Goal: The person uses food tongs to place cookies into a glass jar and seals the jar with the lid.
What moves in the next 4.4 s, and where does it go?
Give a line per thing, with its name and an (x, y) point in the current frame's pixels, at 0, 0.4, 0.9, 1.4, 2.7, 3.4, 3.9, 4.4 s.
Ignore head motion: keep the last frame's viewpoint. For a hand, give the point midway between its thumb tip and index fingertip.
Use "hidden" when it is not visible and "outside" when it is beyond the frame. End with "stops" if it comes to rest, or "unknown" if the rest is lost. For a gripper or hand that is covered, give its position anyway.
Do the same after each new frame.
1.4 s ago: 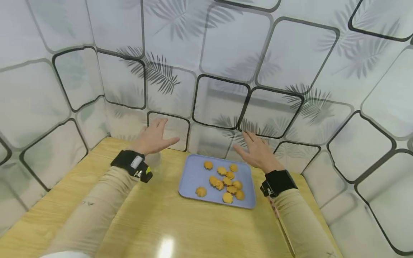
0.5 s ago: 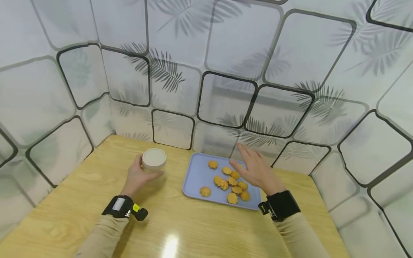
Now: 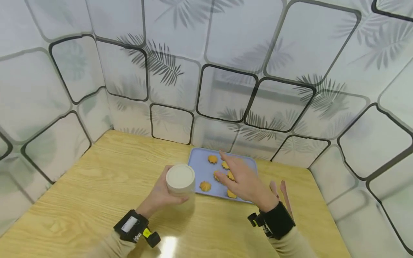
clear glass jar: (181, 188) (199, 203) stops
round white jar lid: (180, 177) (200, 192) (200, 196) (202, 198) (202, 195) (202, 196) stops
left hand: (184, 181) (204, 197) (206, 202) (209, 203) (209, 202) (209, 201) (207, 201) (207, 204)
right hand: (219, 163) (204, 182) (193, 194) (196, 195) (196, 195) (195, 195) (193, 198) (195, 205)

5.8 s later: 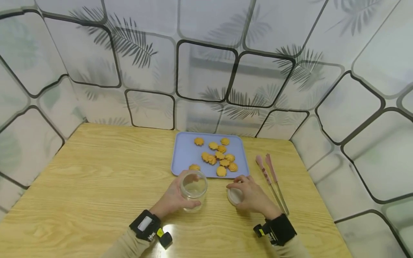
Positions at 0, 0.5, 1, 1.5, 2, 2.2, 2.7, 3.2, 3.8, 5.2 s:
pink-tipped food tongs: (272, 181) (272, 181) (272, 181) (273, 180) (272, 179) (270, 175) (252, 179) (250, 178) (245, 175) (238, 172)
right hand: (232, 196) (232, 197) (234, 186) (274, 174) (271, 178) (267, 173) (252, 178) (249, 178) (245, 175) (240, 172)

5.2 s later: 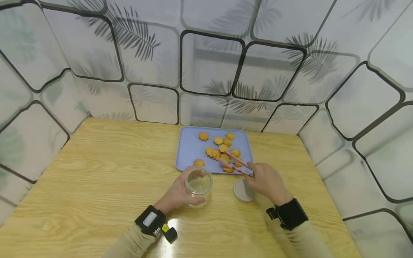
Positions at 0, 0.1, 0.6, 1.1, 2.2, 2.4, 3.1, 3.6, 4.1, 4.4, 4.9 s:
pink-tipped food tongs: (244, 169) (244, 169) (245, 170) (240, 179) (229, 189) (228, 189) (245, 179) (248, 182) stops
golden flower-shaped cookie: (225, 158) (225, 158) (225, 158) (217, 158) (199, 175) (198, 176) (198, 188) stops
right hand: (246, 169) (245, 170) (245, 171) (241, 181) (231, 192) (231, 193) (246, 183) (250, 185) (251, 186) (251, 185) (251, 182)

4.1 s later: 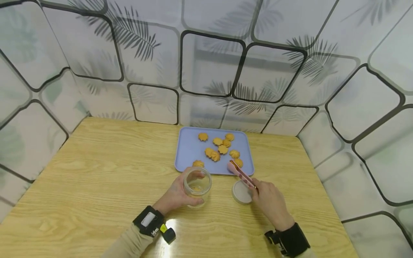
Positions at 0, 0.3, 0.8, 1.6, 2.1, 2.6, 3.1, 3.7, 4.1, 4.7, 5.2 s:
pink-tipped food tongs: (248, 181) (249, 181) (248, 182) (235, 184) (228, 188) (226, 191) (225, 191) (224, 191) (223, 191) (255, 174) (254, 177)
golden flower-shaped cookie: (233, 166) (233, 166) (232, 165) (212, 162) (203, 169) (200, 171) (200, 174) (199, 176) (196, 187) stops
right hand: (250, 187) (251, 187) (251, 184) (237, 187) (231, 193) (229, 195) (229, 196) (229, 196) (228, 196) (257, 178) (256, 182)

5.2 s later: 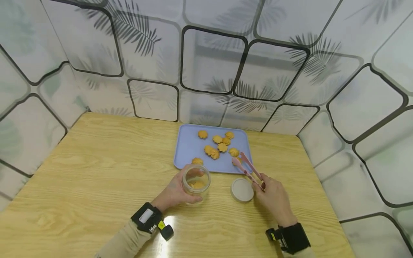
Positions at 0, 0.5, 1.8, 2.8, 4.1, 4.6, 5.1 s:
pink-tipped food tongs: (253, 176) (252, 176) (251, 177) (236, 184) (222, 192) stops
golden flower-shaped cookie: (237, 161) (237, 161) (237, 162) (213, 164) (194, 177) stops
right hand: (255, 181) (254, 181) (253, 183) (240, 188) (228, 197) stops

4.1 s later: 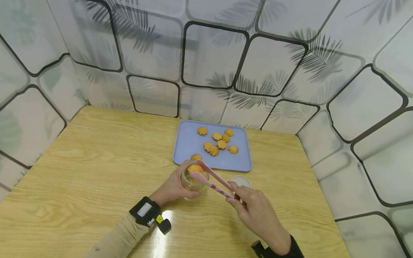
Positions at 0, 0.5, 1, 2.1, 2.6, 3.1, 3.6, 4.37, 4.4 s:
pink-tipped food tongs: (222, 186) (221, 185) (220, 186) (235, 166) (229, 165) stops
golden flower-shaped cookie: (195, 170) (195, 170) (194, 170) (195, 179) stops
golden flower-shaped cookie: (208, 146) (208, 146) (208, 146) (208, 146) (208, 146) (206, 146) (198, 146) stops
right hand: (228, 191) (227, 192) (225, 192) (236, 170) (231, 166) (230, 167) (230, 168) (230, 171) (230, 171)

